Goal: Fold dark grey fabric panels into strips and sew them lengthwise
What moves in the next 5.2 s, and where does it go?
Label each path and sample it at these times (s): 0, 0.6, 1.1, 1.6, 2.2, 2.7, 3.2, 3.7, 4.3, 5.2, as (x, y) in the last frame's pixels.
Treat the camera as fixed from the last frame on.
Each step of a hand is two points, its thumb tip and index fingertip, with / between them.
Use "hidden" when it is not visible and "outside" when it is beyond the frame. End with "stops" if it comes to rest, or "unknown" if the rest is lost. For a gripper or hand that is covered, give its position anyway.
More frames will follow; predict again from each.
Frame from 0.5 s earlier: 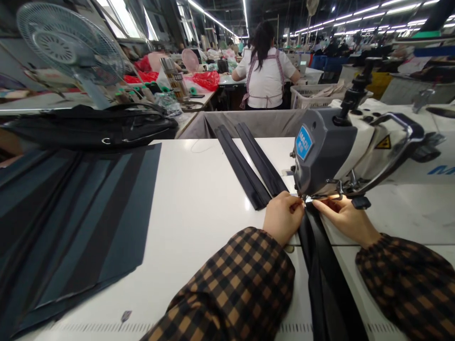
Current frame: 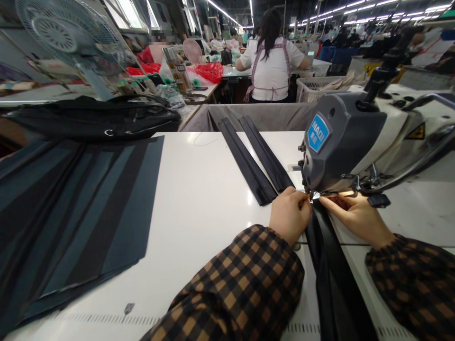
dark grey folded fabric strip: (338, 279) (338, 278) (338, 278) (338, 279) (338, 280) (339, 280) (339, 281) (339, 281) (336, 283) (338, 305)
left hand: (307, 201)/(310, 206) (308, 202)/(310, 209) (308, 202)/(311, 208) (312, 204)/(315, 207) (308, 200)/(311, 204) (309, 201)/(310, 207) (309, 201)/(311, 205) (309, 201)/(311, 206) (311, 201)/(312, 202) (326, 237)/(323, 217)
right hand: (324, 203)/(324, 203) (323, 203)/(324, 203) (322, 204)/(329, 209) (322, 205)/(320, 201) (324, 201)/(327, 205) (323, 202)/(325, 205) (324, 202)/(324, 204) (322, 203)/(327, 206) (321, 201)/(331, 212) (338, 224)/(329, 226)

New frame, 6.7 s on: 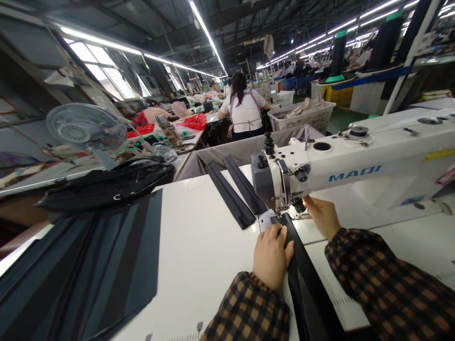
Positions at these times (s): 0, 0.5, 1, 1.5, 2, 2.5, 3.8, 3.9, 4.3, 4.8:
dark grey folded fabric strip: (308, 295) (312, 310) outside outside outside outside (325, 328) (323, 317) (316, 301) (306, 303)
left hand: (291, 243)/(290, 230) (295, 243)/(290, 231) outside outside outside outside (300, 270)/(291, 252) (299, 271)/(289, 252) (295, 275)/(289, 252) (294, 261)/(297, 254)
right hand: (305, 202)/(304, 214) (300, 251)/(289, 235) outside outside outside outside unknown

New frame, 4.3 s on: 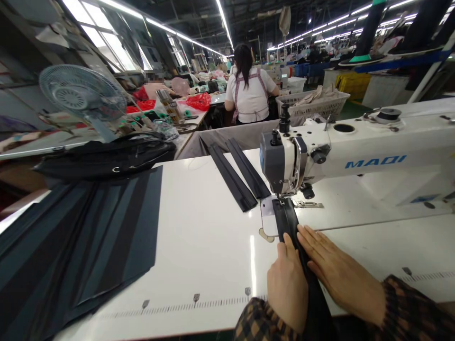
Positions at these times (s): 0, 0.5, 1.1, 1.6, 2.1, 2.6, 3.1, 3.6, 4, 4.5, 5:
dark grey folded fabric strip: (311, 284) (302, 285) (301, 275) (304, 279) (300, 268) (311, 279) (296, 265) (291, 249) (291, 250) (291, 245) (288, 227)
left hand: (292, 258)/(287, 236) (293, 245)/(296, 239) (290, 248)/(292, 225) (290, 244)/(292, 222) (289, 227)/(288, 215) (292, 251)/(295, 239) (283, 243)/(287, 222) (287, 241)/(291, 222) (282, 239)/(289, 218) (282, 235)/(288, 214) (299, 251)/(294, 236)
right hand: (310, 264)/(296, 239) (309, 268)/(293, 248) (308, 250)/(296, 228) (304, 249)/(290, 230) (296, 234)/(286, 216) (300, 246)/(291, 227) (297, 252)/(290, 229) (300, 246)/(286, 224) (300, 242)/(285, 219) (297, 237)/(284, 214) (305, 258)/(287, 233)

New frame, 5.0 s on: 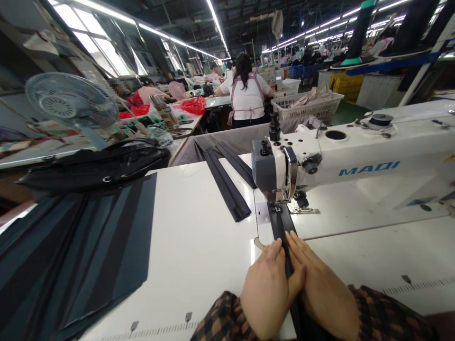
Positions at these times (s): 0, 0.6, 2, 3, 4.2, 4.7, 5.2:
dark grey folded fabric strip: (285, 237) (294, 250) (290, 237) (281, 215) stops
left hand: (296, 264)/(290, 247) (284, 243)/(286, 243) (290, 250)/(288, 227) (291, 266)/(290, 233) (284, 255)/(290, 241) (281, 239)/(287, 233) (286, 243)/(289, 237)
right hand: (302, 269)/(284, 243) (316, 254)/(301, 234) (299, 252)/(286, 233) (302, 263)/(289, 238) (302, 252)/(289, 241) (297, 238)/(287, 232) (298, 240)/(289, 234)

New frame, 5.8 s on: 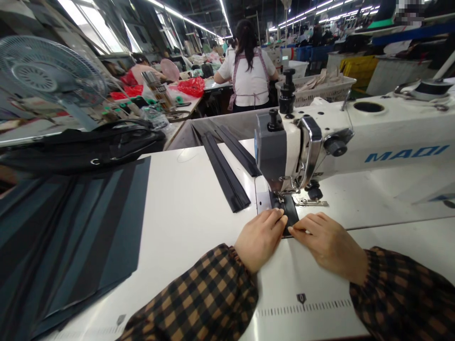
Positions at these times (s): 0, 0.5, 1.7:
dark grey folded fabric strip: (287, 207) (277, 200) (252, 165)
left hand: (285, 230)/(291, 220) (279, 221)/(282, 219) (254, 164)/(254, 172)
right hand: (301, 236)/(291, 234) (292, 217)/(288, 217) (302, 213)/(294, 214)

